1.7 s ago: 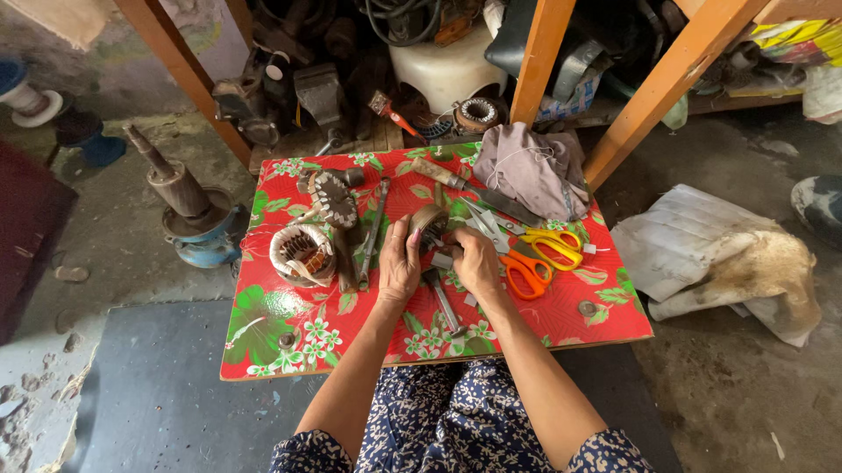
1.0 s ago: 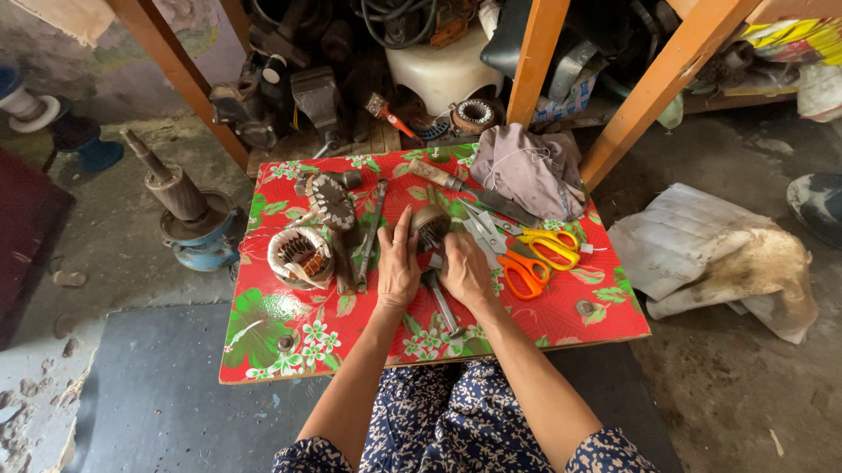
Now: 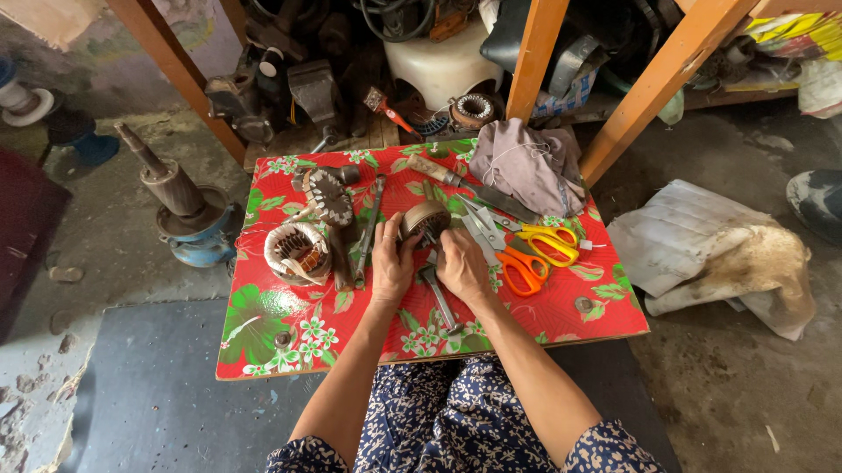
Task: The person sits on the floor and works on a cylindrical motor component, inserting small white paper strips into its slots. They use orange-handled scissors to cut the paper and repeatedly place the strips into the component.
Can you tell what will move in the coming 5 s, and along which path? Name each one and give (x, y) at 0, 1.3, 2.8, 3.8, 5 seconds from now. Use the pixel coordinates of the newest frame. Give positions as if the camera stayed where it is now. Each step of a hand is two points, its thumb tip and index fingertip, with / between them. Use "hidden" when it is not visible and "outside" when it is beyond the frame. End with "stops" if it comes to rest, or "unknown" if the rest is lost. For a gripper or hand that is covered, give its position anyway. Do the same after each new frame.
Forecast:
right hand: (445, 249)/(447, 246) (447, 247)/(445, 240) (432, 241)/(443, 235) (519, 218)/(513, 214) (488, 238)/(494, 230)

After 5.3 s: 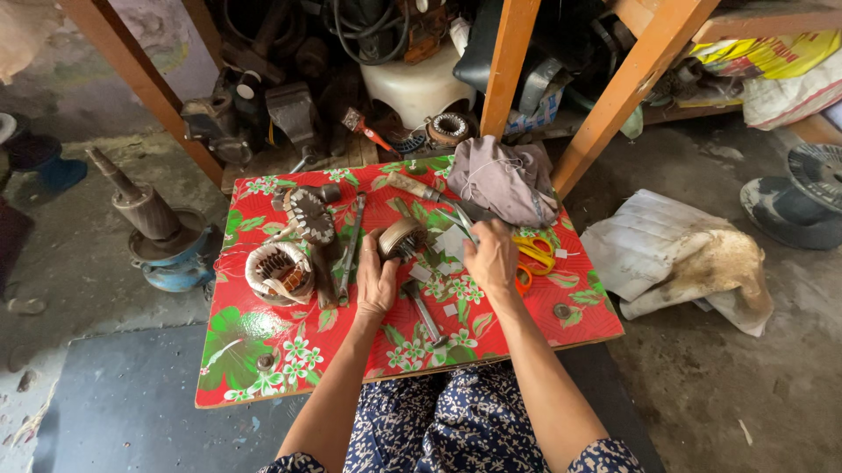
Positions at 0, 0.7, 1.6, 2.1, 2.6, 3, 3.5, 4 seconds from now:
left hand: (394, 260)/(383, 232) (401, 255)/(385, 237) (427, 276)/(422, 251) (417, 273)/(418, 261) (416, 275)/(420, 269) (407, 261)/(381, 258) (405, 236)/(395, 218) (392, 242)/(393, 229)
right hand: (466, 240)/(475, 233) (449, 246)/(453, 241) (443, 259)/(436, 255) (431, 278)/(428, 264) (426, 279)/(426, 266) (438, 260)/(443, 260) (440, 249)/(438, 246) (439, 261)/(429, 248)

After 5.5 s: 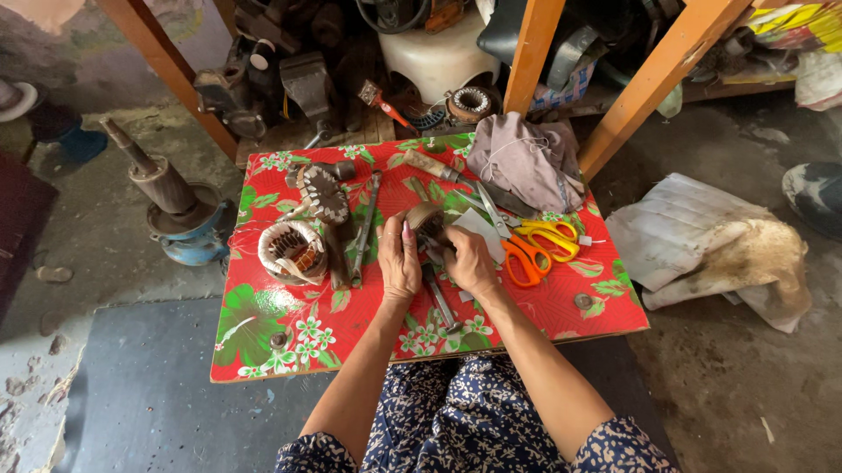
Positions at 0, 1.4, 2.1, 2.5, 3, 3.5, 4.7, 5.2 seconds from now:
left hand: (407, 225)/(411, 215) (407, 227)/(411, 214) (414, 222)/(408, 204) (415, 220)/(399, 205) (416, 219)/(414, 221) (413, 224)/(410, 210) (410, 234)/(398, 212) (449, 228)/(430, 221)
right hand: (448, 247)/(443, 238) (439, 247)/(439, 239) (438, 243)/(445, 235) (436, 242)/(445, 235) (435, 244)/(445, 236) (441, 244)/(452, 238) (466, 243)/(473, 239) (449, 249)/(470, 241)

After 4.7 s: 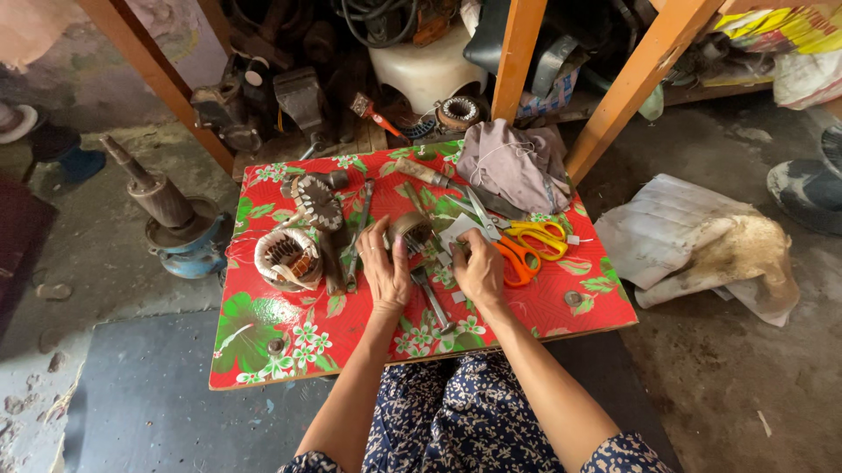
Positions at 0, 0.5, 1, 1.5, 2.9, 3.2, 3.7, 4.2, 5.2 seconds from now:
left hand: (399, 238)/(387, 217) (437, 231)/(418, 225) (416, 210)/(397, 216) (411, 227)/(394, 214) (403, 231)/(394, 236) (400, 231)/(395, 227) (404, 233)/(391, 226) (400, 235)/(389, 228) (426, 266)/(409, 250)
right hand: (454, 246)/(462, 241) (438, 252)/(459, 244) (442, 252)/(460, 243) (444, 253)/(456, 247) (450, 246)/(452, 242) (470, 232)/(474, 230) (455, 258)/(464, 235) (467, 244)/(468, 221) (478, 221)/(482, 224)

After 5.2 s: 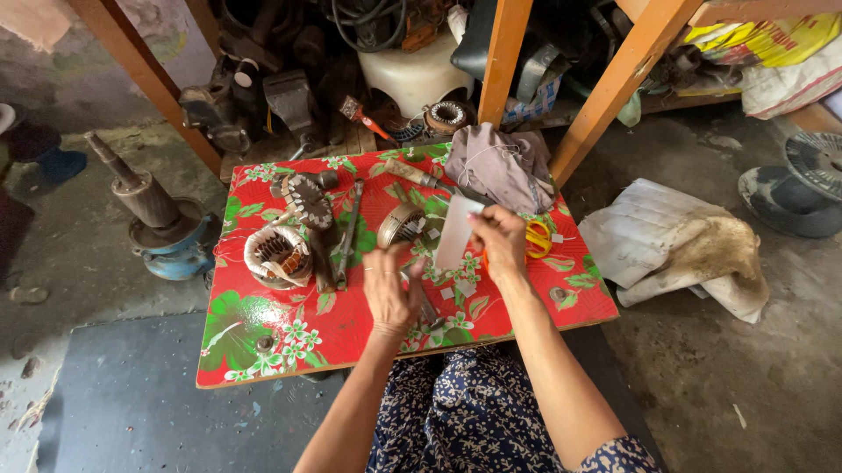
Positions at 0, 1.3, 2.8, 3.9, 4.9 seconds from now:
orange-handled scissors: hidden (490, 236) (486, 238) (490, 265) (487, 268)
white paper sheet: (458, 233) (432, 249) (446, 233) (454, 210) (459, 209)
left hand: (421, 258)/(404, 243) (421, 268)/(417, 264) (437, 252)/(433, 246) (450, 230)/(449, 233) (455, 228)/(458, 230)
right hand: (470, 217)/(474, 220) (484, 254)/(494, 232) (488, 264)/(512, 244) (490, 282)/(500, 258) (484, 283)/(480, 289)

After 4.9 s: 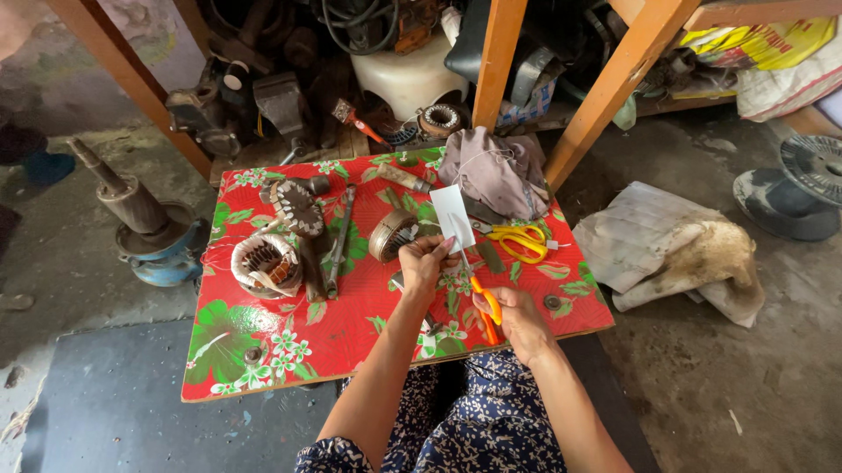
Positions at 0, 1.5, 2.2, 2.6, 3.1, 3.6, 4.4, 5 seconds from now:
white paper sheet: (453, 218) (449, 216) (448, 216) (450, 215) (449, 226) (452, 227) (453, 231) (455, 235)
right hand: (478, 296)/(475, 302) (477, 298)/(475, 300) (476, 304)/(473, 298) (473, 310)/(474, 301) stops

